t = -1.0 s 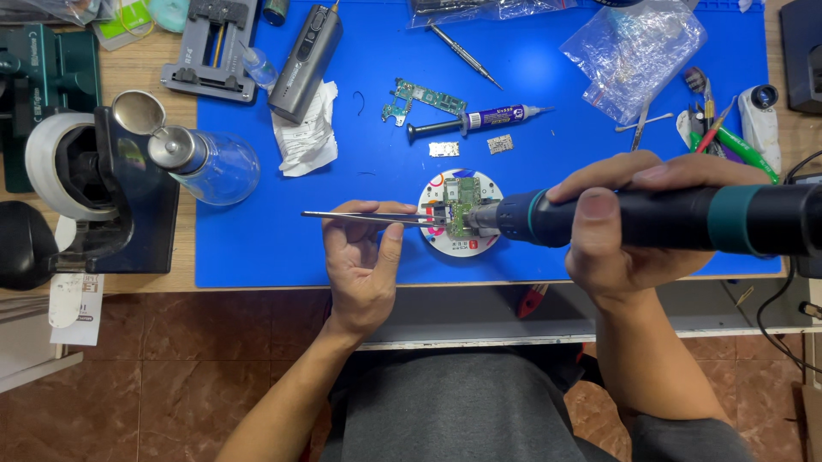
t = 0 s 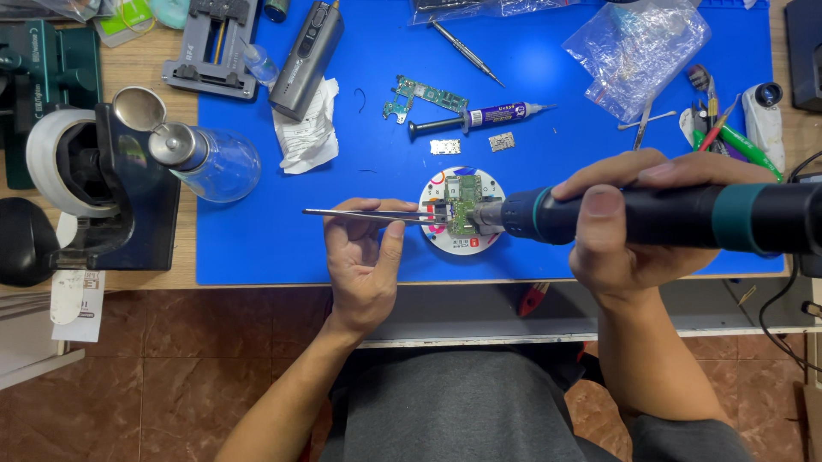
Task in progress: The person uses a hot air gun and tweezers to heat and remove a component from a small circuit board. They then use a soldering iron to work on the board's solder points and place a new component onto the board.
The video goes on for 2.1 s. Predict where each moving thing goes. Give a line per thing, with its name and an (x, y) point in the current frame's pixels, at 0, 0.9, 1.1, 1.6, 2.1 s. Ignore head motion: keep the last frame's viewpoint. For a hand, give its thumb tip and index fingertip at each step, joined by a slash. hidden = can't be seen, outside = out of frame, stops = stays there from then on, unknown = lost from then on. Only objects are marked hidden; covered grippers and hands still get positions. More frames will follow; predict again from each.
right hand: (601, 187)/(669, 179) (600, 187)/(670, 179) (610, 197)/(678, 187) (614, 198)/(678, 187) (602, 201)/(668, 191)

